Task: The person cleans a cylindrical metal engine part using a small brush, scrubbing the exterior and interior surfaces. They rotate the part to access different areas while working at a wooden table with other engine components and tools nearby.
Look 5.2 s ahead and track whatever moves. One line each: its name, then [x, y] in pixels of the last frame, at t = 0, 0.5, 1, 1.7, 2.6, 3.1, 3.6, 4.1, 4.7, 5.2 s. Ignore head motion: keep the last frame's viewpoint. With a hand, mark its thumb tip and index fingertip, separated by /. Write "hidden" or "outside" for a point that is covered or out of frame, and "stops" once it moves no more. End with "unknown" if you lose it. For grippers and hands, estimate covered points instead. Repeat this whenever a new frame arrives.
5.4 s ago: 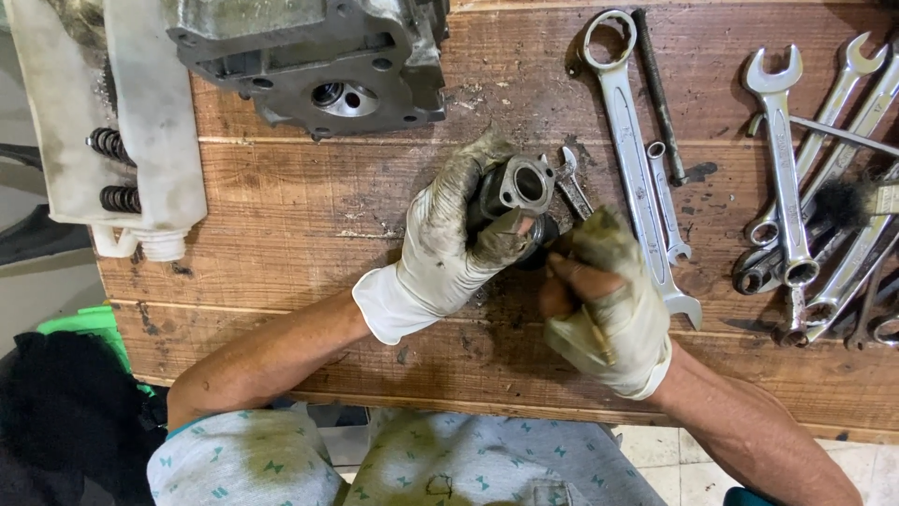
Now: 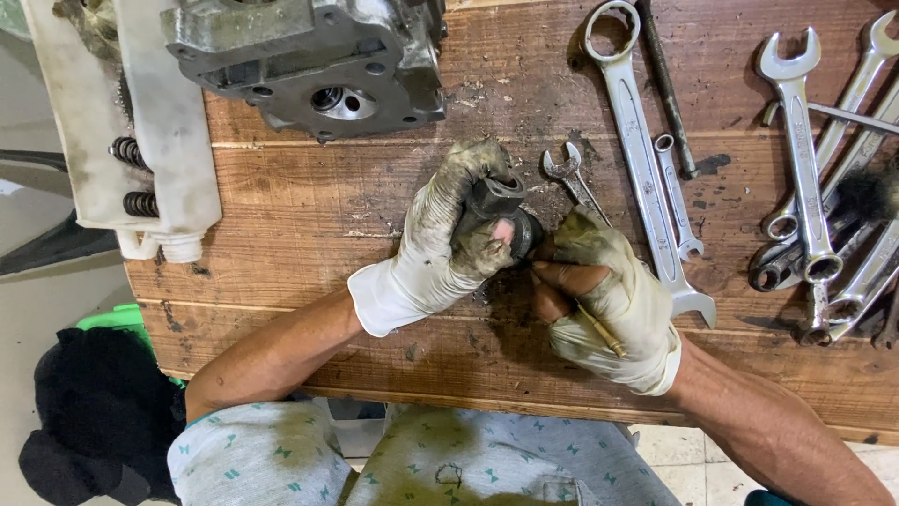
small thin brass-handled brush: [590, 319] [590, 317] [611, 266] [600, 283] [608, 278] [603, 282] [608, 276] [608, 279] [613, 269] [606, 276]
left hand: [511, 224]/[502, 163] [511, 224]/[503, 167] [506, 232]/[503, 166] [503, 229]/[500, 163] [503, 229]/[500, 163] [501, 228]/[503, 166] [504, 230]/[503, 164] [504, 232]/[500, 162] [508, 243]/[520, 186] [519, 248]/[525, 187]
right hand: [540, 259]/[552, 254] [538, 259]/[550, 254] [548, 245]/[559, 243] [537, 257]/[547, 254] [543, 252]/[550, 250] [540, 253]/[548, 252] [538, 255]/[550, 251] [539, 259]/[548, 252] [551, 246]/[560, 243] [564, 246]/[568, 242]

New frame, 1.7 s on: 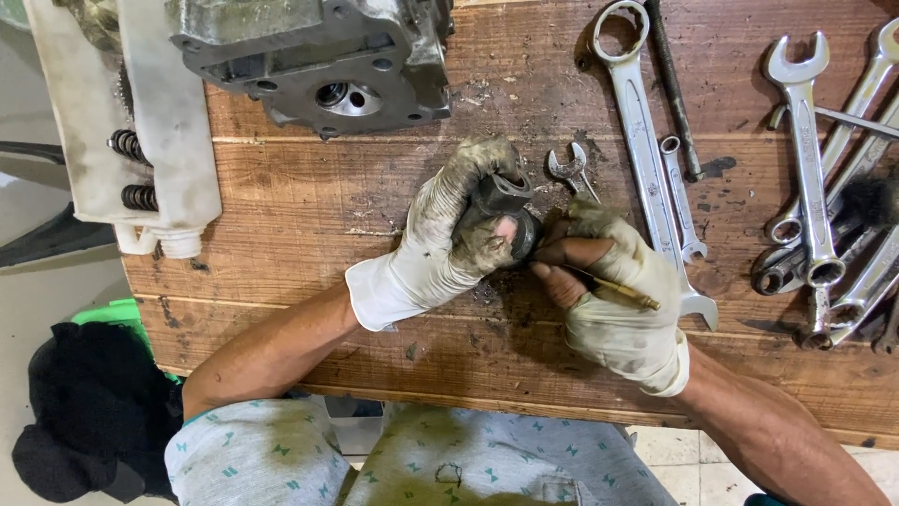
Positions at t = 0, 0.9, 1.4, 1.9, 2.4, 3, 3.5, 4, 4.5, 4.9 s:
dark cylindrical flanged metal engine part: [503, 214] [504, 214] [504, 213] [507, 215] [506, 215] [507, 227] [513, 231] [510, 226] [518, 260] [522, 372]
small thin brass-handled brush: [607, 284] [615, 279] [609, 284] [615, 277] [615, 280] [619, 271] [612, 277] [612, 281] [646, 264] [683, 311]
left hand: [511, 229]/[508, 162] [510, 229]/[508, 161] [509, 228]/[511, 165] [511, 229]/[510, 163] [511, 232]/[507, 161] [516, 242]/[528, 185] [526, 248]/[533, 186] [520, 245]/[530, 182] [510, 277]/[529, 216] [512, 366]/[564, 296]
right hand: [543, 257]/[553, 254] [549, 252]/[556, 251] [547, 253]/[554, 252] [544, 255]/[556, 252] [545, 259]/[555, 252] [557, 246]/[566, 244] [570, 247]/[575, 243] [545, 261]/[560, 255] [580, 244]/[598, 245] [608, 274]/[611, 264]

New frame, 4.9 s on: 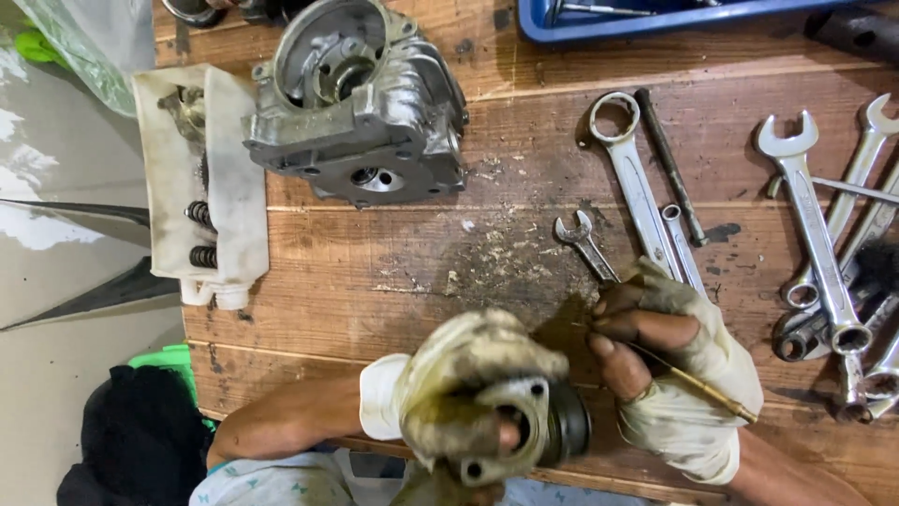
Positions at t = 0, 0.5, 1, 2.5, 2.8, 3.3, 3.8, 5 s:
dark cylindrical flanged metal engine part: [520, 427] [514, 274] [514, 274] [526, 291] [520, 281] [514, 273] stops
small thin brass-handled brush: [681, 374] [626, 325] [622, 326] [617, 327] [622, 323] [625, 311] [625, 315] [629, 318]
left hand: [510, 421]/[561, 355] [518, 294]/[513, 236] [528, 288]/[505, 229] [547, 320]/[528, 239] [531, 294]/[520, 232] [523, 282]/[506, 223] [522, 284]/[500, 219] [525, 281]/[514, 227]
right hand: [608, 336]/[610, 326] [566, 302]/[572, 295] [563, 299]/[571, 295] [579, 304]/[577, 294] [565, 297]/[573, 290] [561, 291]/[568, 288] stops

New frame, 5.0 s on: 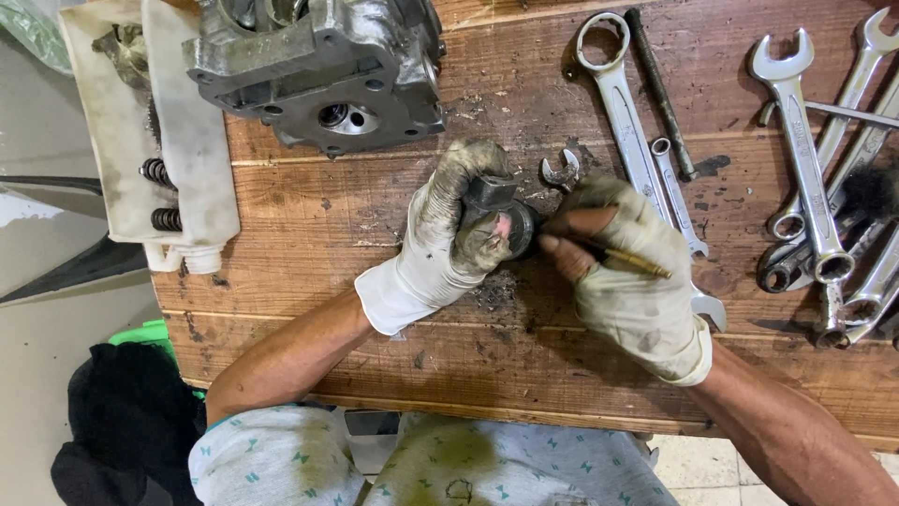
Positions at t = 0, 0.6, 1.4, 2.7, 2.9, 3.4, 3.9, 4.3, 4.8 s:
small thin brass-handled brush: [615, 254] [612, 260] [614, 246] [599, 276] stops
left hand: [509, 222]/[495, 167] [506, 224]/[482, 158] [506, 227]/[481, 157] [504, 213]/[485, 156] [504, 214]/[483, 155] [500, 210]/[485, 154] stops

